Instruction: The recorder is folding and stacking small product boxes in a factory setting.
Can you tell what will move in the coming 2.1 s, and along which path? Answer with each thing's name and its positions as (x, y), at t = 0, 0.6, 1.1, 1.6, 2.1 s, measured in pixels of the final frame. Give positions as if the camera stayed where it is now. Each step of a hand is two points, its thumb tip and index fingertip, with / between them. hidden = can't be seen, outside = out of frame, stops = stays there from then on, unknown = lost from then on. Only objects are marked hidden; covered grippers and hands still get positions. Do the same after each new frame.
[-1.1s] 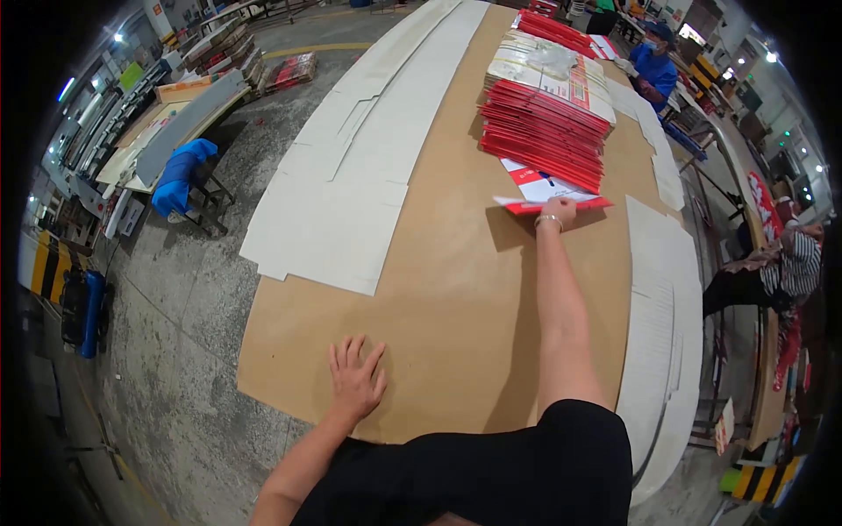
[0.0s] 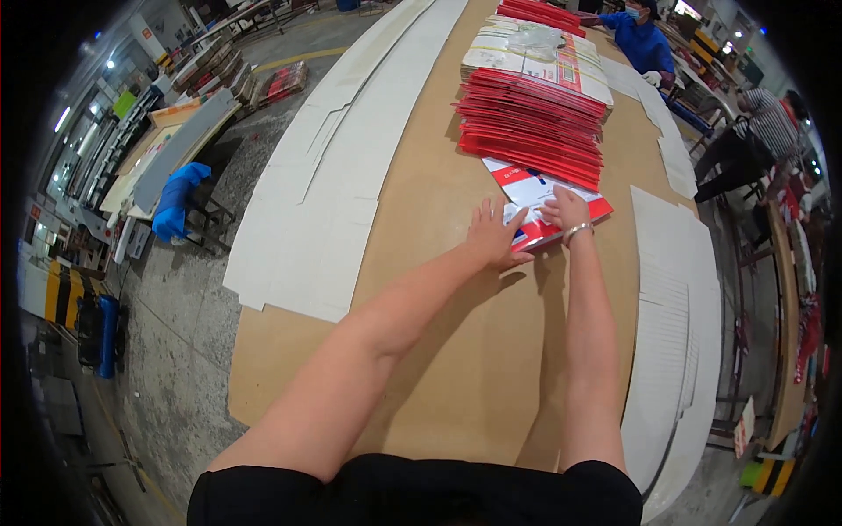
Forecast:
red and white folded product box: (547, 210) (517, 241) (532, 191) (509, 180) (511, 183)
left hand: (522, 260)/(517, 210) (485, 295)/(489, 257) (497, 216)/(500, 191) (487, 196)/(485, 180) (484, 193)/(484, 179)
right hand: (542, 188)/(545, 187) (568, 154)/(561, 155) (569, 154)/(566, 163) (518, 203)/(543, 202) (518, 195)/(530, 184)

